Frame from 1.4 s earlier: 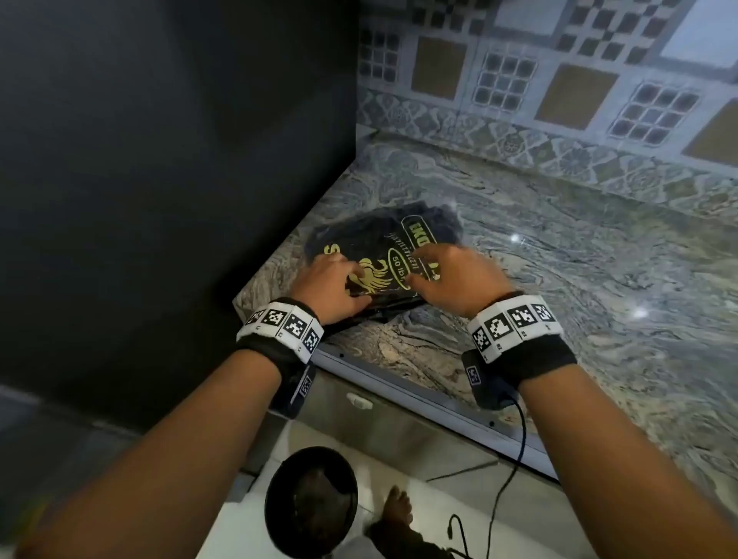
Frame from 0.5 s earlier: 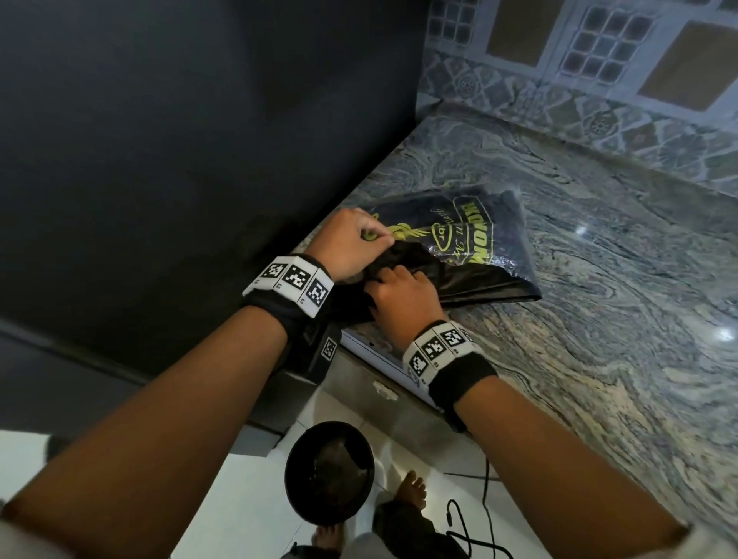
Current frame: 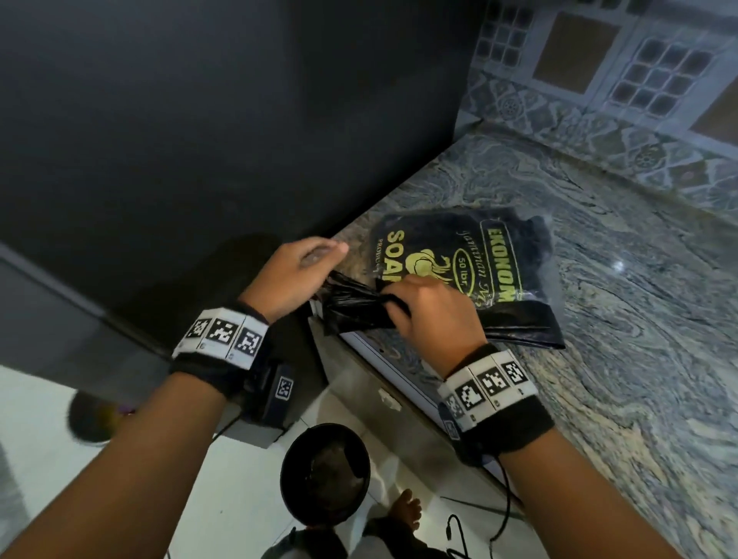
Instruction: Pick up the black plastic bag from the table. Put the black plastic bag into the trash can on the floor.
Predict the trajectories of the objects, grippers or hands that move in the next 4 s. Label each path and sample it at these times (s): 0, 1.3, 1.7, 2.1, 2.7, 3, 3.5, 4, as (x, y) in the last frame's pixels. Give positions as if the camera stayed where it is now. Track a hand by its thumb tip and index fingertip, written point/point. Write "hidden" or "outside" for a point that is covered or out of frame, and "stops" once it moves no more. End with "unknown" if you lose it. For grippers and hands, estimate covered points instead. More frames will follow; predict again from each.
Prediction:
black plastic bag: (360, 307) (196, 461) (230, 479) (253, 480) (286, 491) (299, 486) (317, 473) (315, 472)
left hand: (345, 244)/(349, 245) (34, 511)/(23, 497) (117, 519)/(115, 521) (129, 554)/outside (212, 556)/(213, 555) (244, 540)/(247, 536) (288, 507)/(289, 508) (274, 520)/(270, 519)
right hand: (388, 302)/(383, 296) (203, 422)/(211, 425) (215, 445)/(258, 440) (270, 401)/(290, 406) (307, 431)/(311, 430) (320, 436)/(320, 437) (324, 442)/(346, 455) (350, 427)/(342, 431)

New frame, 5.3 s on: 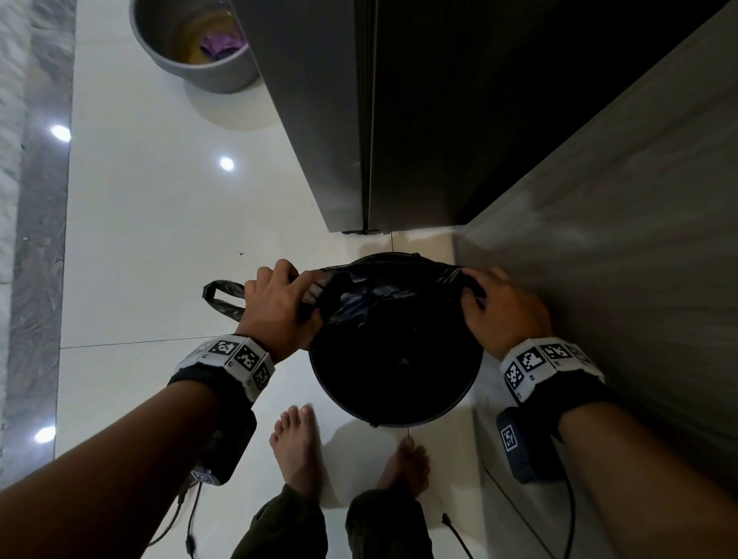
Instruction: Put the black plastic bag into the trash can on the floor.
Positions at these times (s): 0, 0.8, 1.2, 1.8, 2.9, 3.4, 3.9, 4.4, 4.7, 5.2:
black plastic bag: (386, 302) (392, 287) (395, 289) (397, 316) (399, 323) (399, 334) (397, 337) (393, 347) (395, 337) (396, 344)
left hand: (318, 315)/(321, 278) (344, 285)/(332, 255) (348, 290)/(340, 276) (334, 338)/(320, 300) (326, 360)/(318, 315) (324, 381)/(325, 345) (338, 404)/(340, 392) (333, 443)/(345, 448) (342, 422)/(354, 419) (334, 409)/(332, 391)
right hand: (465, 289)/(460, 272) (451, 264)/(456, 264) (474, 273)/(462, 288) (476, 339)/(471, 292) (497, 356)/(492, 349) (470, 403)/(480, 390) (470, 409)/(466, 397) (473, 429)/(458, 420) (470, 409)/(472, 419) (473, 356)/(491, 335)

